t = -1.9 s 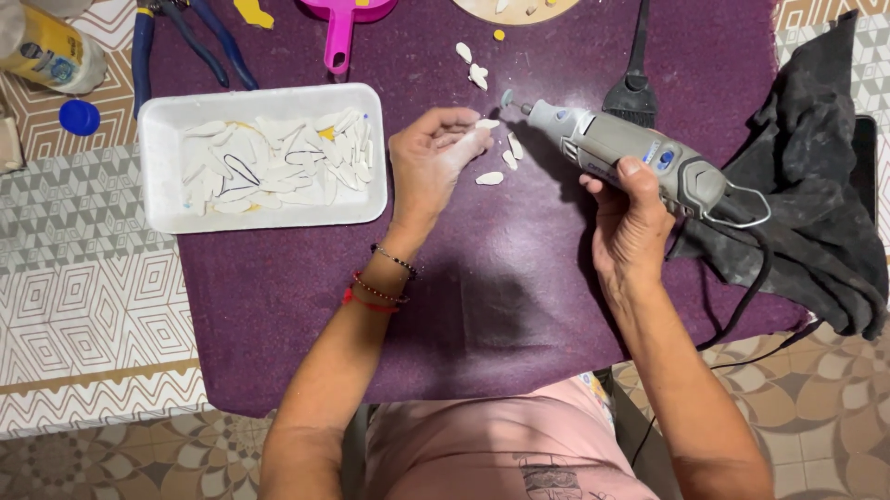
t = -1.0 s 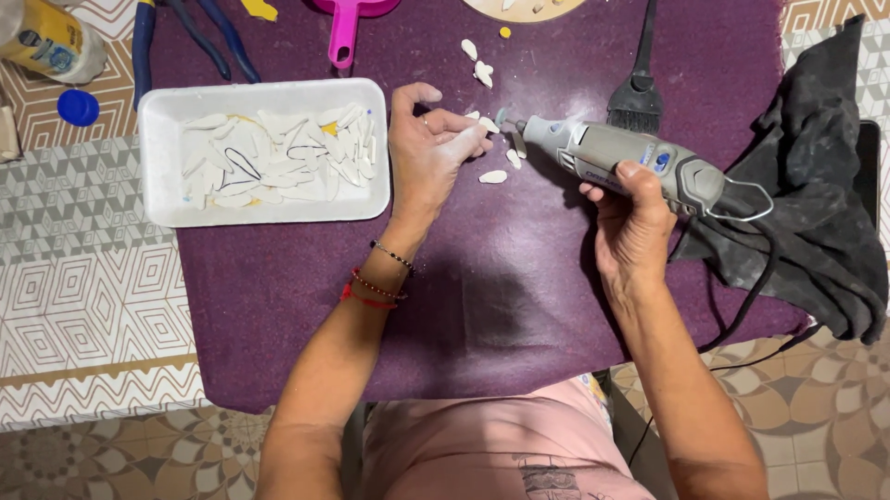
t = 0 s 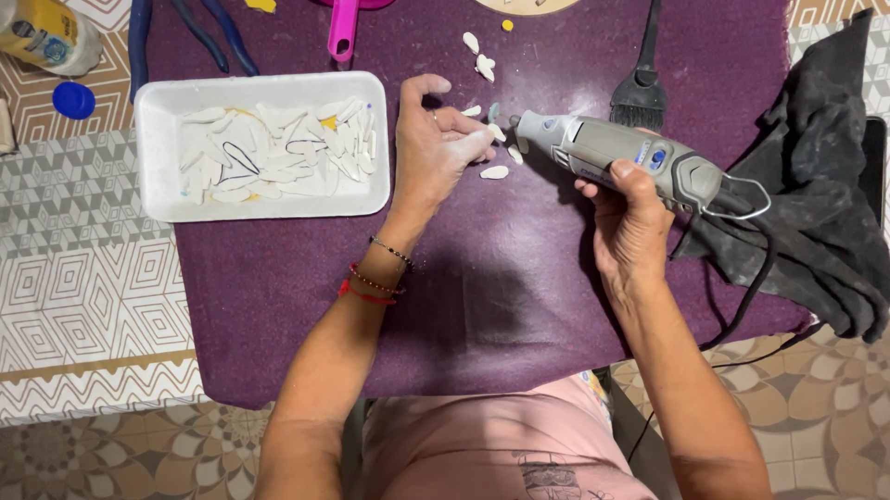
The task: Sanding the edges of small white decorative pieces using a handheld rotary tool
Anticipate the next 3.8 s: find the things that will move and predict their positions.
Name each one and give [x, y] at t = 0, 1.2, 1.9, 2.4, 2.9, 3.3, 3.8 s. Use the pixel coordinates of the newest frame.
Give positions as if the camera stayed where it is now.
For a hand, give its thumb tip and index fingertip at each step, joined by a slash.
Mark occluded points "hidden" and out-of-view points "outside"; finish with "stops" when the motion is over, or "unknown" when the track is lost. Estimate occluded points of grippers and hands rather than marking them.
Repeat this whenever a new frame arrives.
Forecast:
gray rotary tool: [626, 154] [626, 153] [627, 154] [627, 156] [630, 155] [645, 149] [665, 139]
small white petal piece: [496, 132] [494, 130] [490, 123] [488, 120] [480, 112] [460, 108] hidden
left hand: [489, 133]/[449, 95] [487, 132]/[448, 91] [480, 125]/[439, 91] [479, 121]/[437, 90] [475, 110]/[439, 85] [454, 121]/[448, 94] [370, 134]/[350, 116]
right hand: [618, 166]/[631, 136] [619, 166]/[633, 136] [619, 164]/[632, 140] [619, 164]/[625, 146] [624, 165]/[624, 166] [654, 150]/[651, 151] [673, 135]/[674, 140]

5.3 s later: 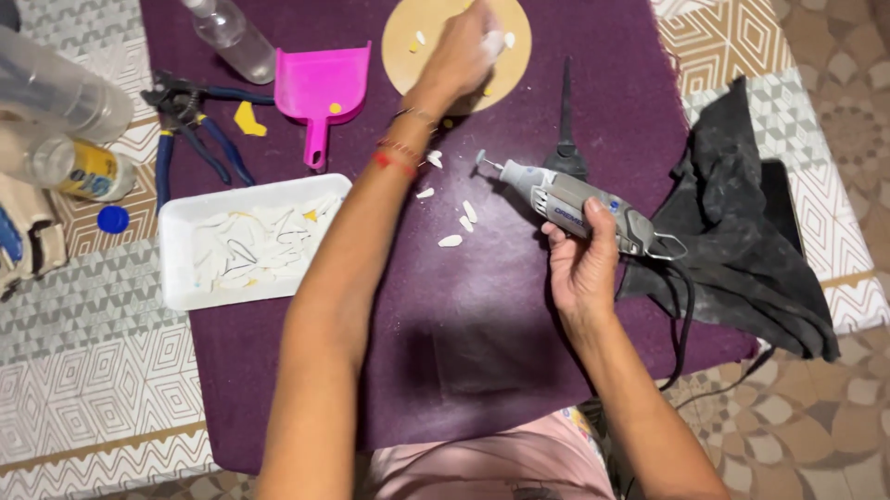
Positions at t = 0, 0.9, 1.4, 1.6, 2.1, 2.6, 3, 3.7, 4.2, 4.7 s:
gray rotary tool: [576, 206] [597, 205] [555, 210] [557, 213] [556, 215] [548, 218] stops
small white petal piece: [494, 40] [436, 214] [418, 216] [430, 217] [433, 216] [430, 216] [434, 218] [430, 218] stops
small white oblong piece: hidden [417, 234] [392, 257] stops
left hand: [491, 36]/[493, 36] [437, 213]/[434, 197] [416, 219]/[417, 199] [434, 224]/[420, 190] [431, 222]/[415, 197] [432, 218]/[408, 203] [434, 219]/[408, 202] [430, 221]/[406, 201] [429, 218]/[405, 200] [429, 213]/[403, 199]
right hand: [589, 202]/[589, 196] [591, 204]/[597, 210] [578, 198]/[574, 195] [571, 210]/[570, 208] [560, 221]/[557, 217] [552, 228]/[548, 213] stops

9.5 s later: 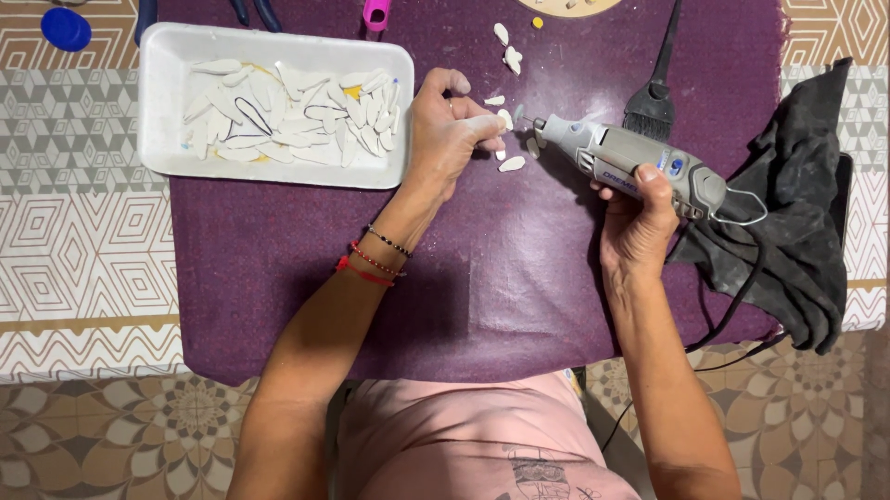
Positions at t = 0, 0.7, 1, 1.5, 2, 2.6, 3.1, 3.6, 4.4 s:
gray rotary tool: [637, 160] [659, 156] [652, 159] [635, 167] stops
left hand: [505, 123]/[471, 91] [508, 114]/[501, 95] [509, 121]/[505, 105] [509, 127]/[508, 120] [508, 126]/[507, 120] [509, 126]/[508, 121] [507, 125]/[507, 124] [514, 121]/[510, 113] [512, 120]/[509, 111]
right hand: [643, 170]/[634, 157] [681, 159]/[666, 154] [662, 169]/[648, 163] [642, 173]/[634, 168] [643, 166]/[637, 165] [638, 167]/[638, 165] [647, 165]/[639, 166] [645, 166]/[644, 164] [640, 173]/[631, 175]

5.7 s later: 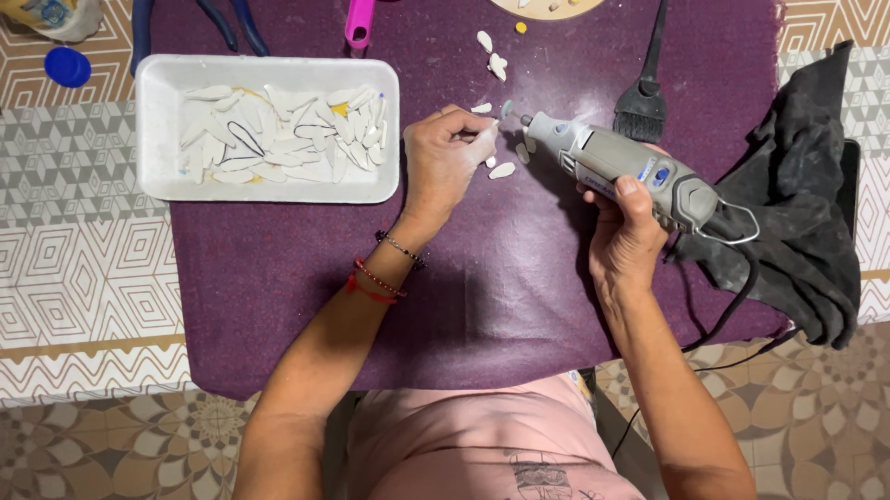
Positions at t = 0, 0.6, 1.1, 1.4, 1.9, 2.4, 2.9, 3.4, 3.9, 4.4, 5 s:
left hand: [490, 133]/[492, 124] [491, 132]/[494, 121] [491, 134]/[494, 122] [491, 132]/[493, 121] [489, 130]/[492, 123] [495, 124]/[493, 114] [494, 119]/[494, 98] [501, 126]/[495, 111] [503, 131]/[494, 121] [498, 134]/[492, 130] [494, 135]/[489, 129]

